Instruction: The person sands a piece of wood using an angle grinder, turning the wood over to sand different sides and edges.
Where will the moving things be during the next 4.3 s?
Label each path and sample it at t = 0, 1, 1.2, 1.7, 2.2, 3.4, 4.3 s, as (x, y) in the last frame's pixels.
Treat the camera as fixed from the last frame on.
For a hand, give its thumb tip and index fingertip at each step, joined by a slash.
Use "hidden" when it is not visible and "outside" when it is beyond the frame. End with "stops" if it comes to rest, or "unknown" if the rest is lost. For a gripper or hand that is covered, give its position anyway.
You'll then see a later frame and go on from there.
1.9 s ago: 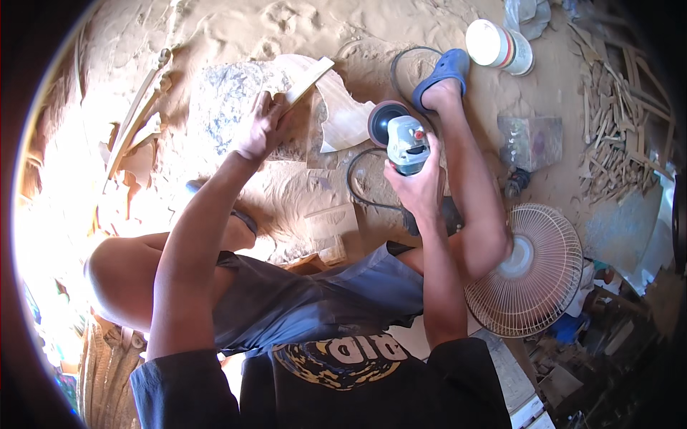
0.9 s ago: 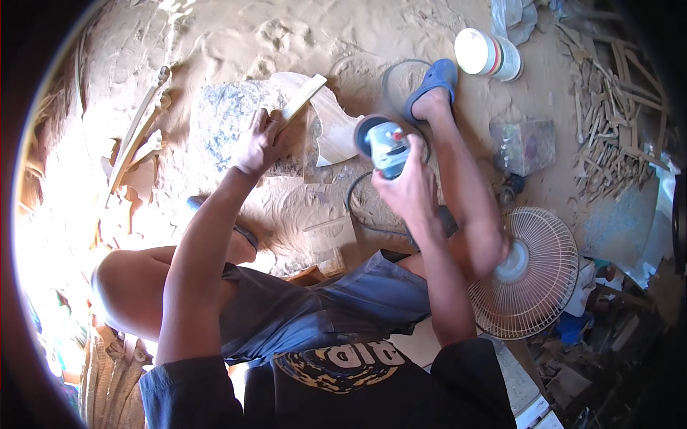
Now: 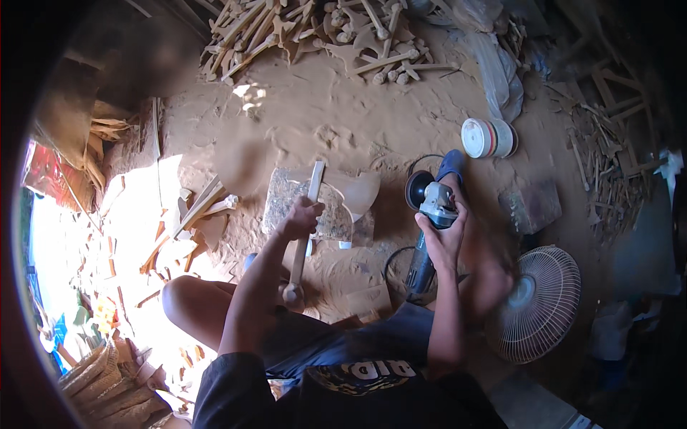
wooden toy axe: (313, 193) (342, 238) (345, 238) (343, 239) (340, 238) (341, 238) (301, 185)
angle grinder with sanding disc: (436, 212) (343, 219) (343, 220) (376, 214) (377, 223) (343, 207) (425, 214)
left hand: (328, 207)/(323, 210) (364, 261)/(361, 264) (366, 260)/(363, 262) (364, 260)/(363, 263) (362, 260)/(361, 267) (364, 261)/(363, 266) (299, 211)/(298, 209)
right hand: (421, 215)/(455, 200) (338, 231)/(340, 192) (340, 231)/(341, 193) (367, 225)/(378, 189) (369, 231)/(382, 195) (337, 218)/(343, 182) (411, 220)/(442, 196)

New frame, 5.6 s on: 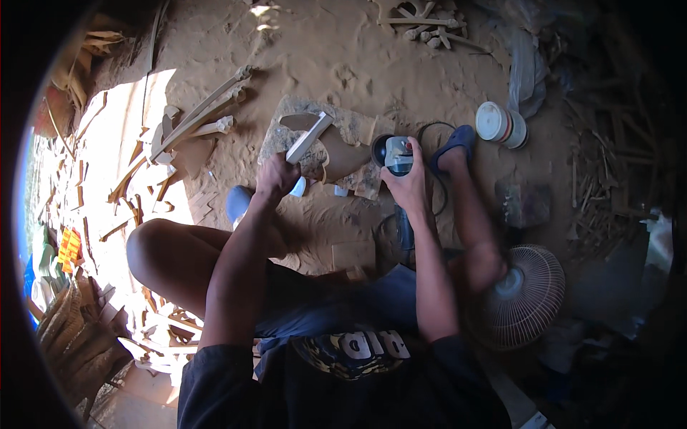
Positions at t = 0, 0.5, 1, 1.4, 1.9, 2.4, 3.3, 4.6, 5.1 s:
angle grinder with sanding disc: (399, 163) (400, 160) (397, 159) (386, 158) (376, 155) (376, 157) (377, 169) (373, 170) (389, 161)
right hand: (383, 169)/(409, 139) (385, 168)/(411, 137) (384, 167)/(411, 138) (371, 163)/(402, 135) (356, 160)/(385, 129) (358, 162)/(383, 130) (360, 173)/(386, 146) (359, 176)/(387, 146) (381, 170)/(405, 136)

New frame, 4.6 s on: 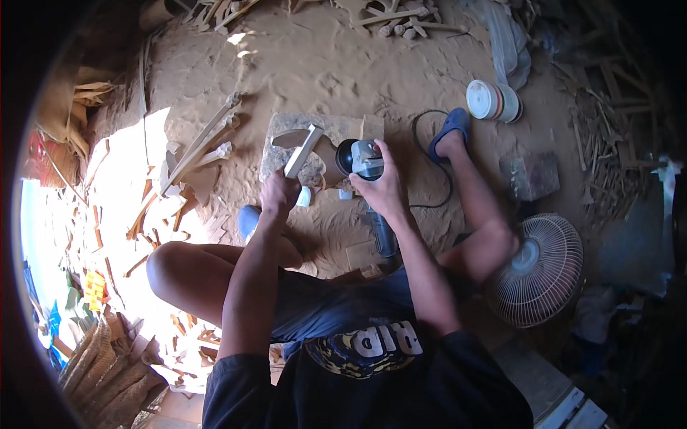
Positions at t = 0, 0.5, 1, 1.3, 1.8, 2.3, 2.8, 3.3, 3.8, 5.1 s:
wooden toy axe: (302, 156) (303, 154) (310, 133) (313, 159) (307, 173) stops
angle grinder with sanding disc: (368, 167) (382, 156) (443, 169) (406, 176) (365, 194) (373, 202) (367, 191) (381, 204) (374, 175) (351, 182)
left hand: (293, 177)/(291, 173) (296, 175)/(293, 172) (309, 144)/(315, 149) (318, 181)/(324, 198) (317, 194)/(324, 207) (317, 194)/(327, 207) (316, 195)/(325, 212) stops
right hand: (355, 175)/(378, 142) (376, 166)/(392, 129) (424, 172)/(461, 144) (395, 188)/(418, 148) (363, 208)/(368, 166) (366, 213)/(372, 172) (363, 205)/(367, 162) (380, 218)/(378, 176) (367, 189)/(373, 143) (345, 195)/(348, 152)

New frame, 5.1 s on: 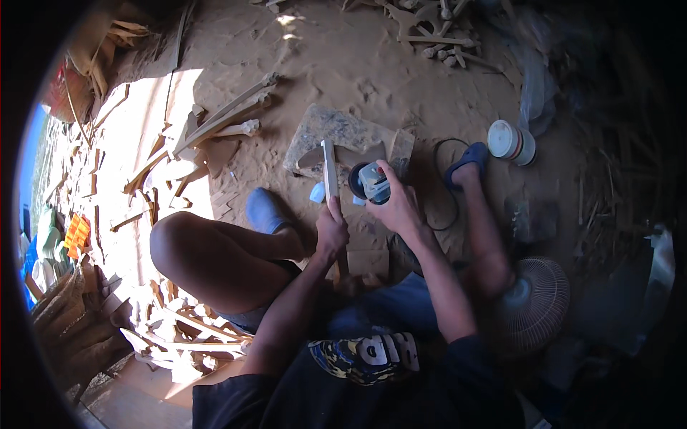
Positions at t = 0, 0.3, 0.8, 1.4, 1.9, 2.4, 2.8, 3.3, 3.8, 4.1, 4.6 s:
wooden toy axe: (331, 174) (330, 175) (333, 176) (332, 174) (330, 174) (330, 178) (339, 147) (365, 123) (379, 149) (376, 146) (374, 146)
angle grinder with sanding disc: (378, 190) (385, 199) (378, 181) (367, 179) (376, 192) (440, 186) (477, 205) (477, 216) (438, 190) (419, 185) (410, 185)
left hand: (334, 197)/(341, 216) (334, 195)/(342, 214) (336, 196)/(344, 214) (337, 197)/(343, 215) (336, 195)/(342, 215) (339, 199)/(340, 214) (337, 187)/(329, 180) (368, 150)/(365, 133) (374, 192)/(373, 171) stops
right hand: (369, 200)/(381, 160) (379, 212)/(390, 171) (368, 193)/(384, 153) (360, 191)/(372, 150) (372, 206)/(384, 169) (424, 193)/(453, 162) (481, 199)/(478, 187) (488, 209)/(475, 197) (424, 197)/(455, 167) (411, 195)/(429, 158) (405, 197)/(419, 159)

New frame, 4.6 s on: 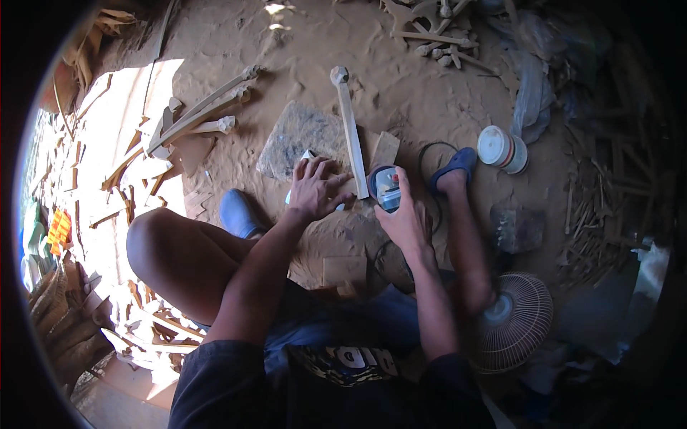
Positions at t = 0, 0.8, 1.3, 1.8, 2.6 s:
angle grinder with sanding disc: (390, 196) (387, 189) (398, 178) (409, 182) (410, 197)
left hand: (350, 196)/(348, 175) (351, 196)/(348, 174) (352, 197)/(349, 176) (351, 197)/(348, 176) (320, 169)/(293, 163)
right hand: (383, 209)/(402, 168) (380, 202)/(397, 162) (390, 189)/(409, 153) (395, 189)/(420, 156) (394, 205)/(428, 174)

